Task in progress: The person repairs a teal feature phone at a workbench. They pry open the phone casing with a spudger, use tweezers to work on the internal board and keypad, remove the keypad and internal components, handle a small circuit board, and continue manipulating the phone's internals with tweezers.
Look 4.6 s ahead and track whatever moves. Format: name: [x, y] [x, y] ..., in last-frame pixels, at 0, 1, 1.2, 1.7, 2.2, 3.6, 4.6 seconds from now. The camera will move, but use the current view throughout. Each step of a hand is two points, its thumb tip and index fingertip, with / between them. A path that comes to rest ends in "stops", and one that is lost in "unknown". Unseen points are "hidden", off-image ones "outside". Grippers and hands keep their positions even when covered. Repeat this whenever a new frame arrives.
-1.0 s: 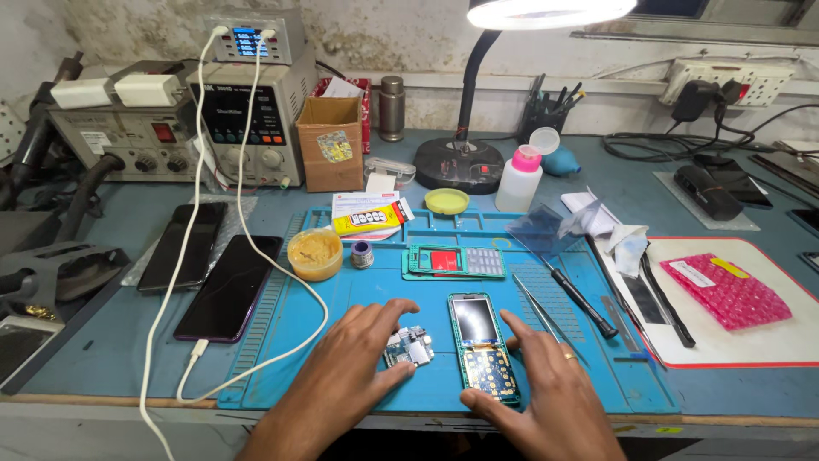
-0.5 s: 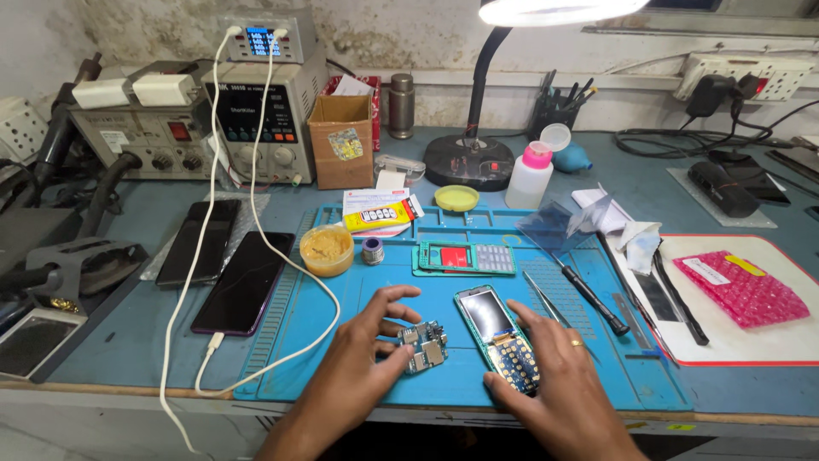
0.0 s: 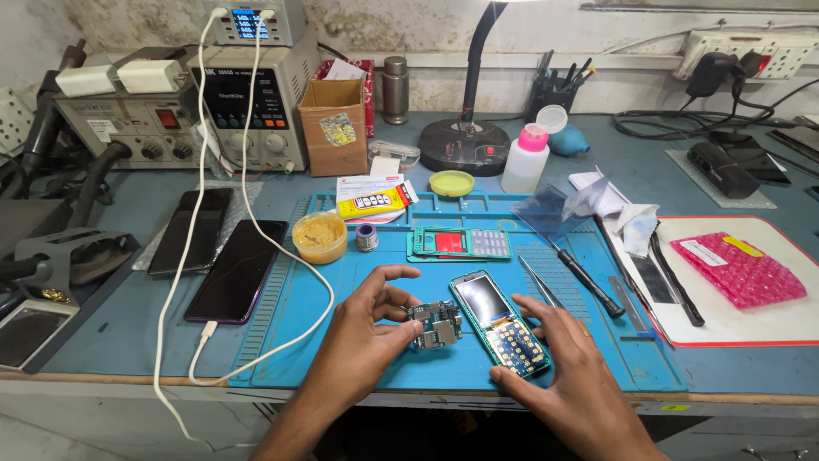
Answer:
small circuit board: [435, 325] [397, 312] stops
teal feature phone with exposed screen and keypad board: [499, 324] [496, 327] [496, 327] [496, 327] [496, 327] [487, 288] [490, 294]
metal tweezers: [541, 287] [541, 287] [547, 289] [550, 288] [529, 301] [617, 306] [611, 318]
left hand: [421, 329]/[416, 278] [430, 321]/[425, 286] [487, 342]/[469, 301] [478, 327]/[434, 273] [458, 324]/[425, 286] [454, 269]/[491, 264] [453, 273]/[496, 267]
right hand: [492, 372]/[516, 291] [548, 315]/[571, 292] [553, 308]/[568, 305] [552, 312]/[542, 289] [533, 314]/[536, 320] [589, 305]/[573, 294] [568, 316]/[566, 308]

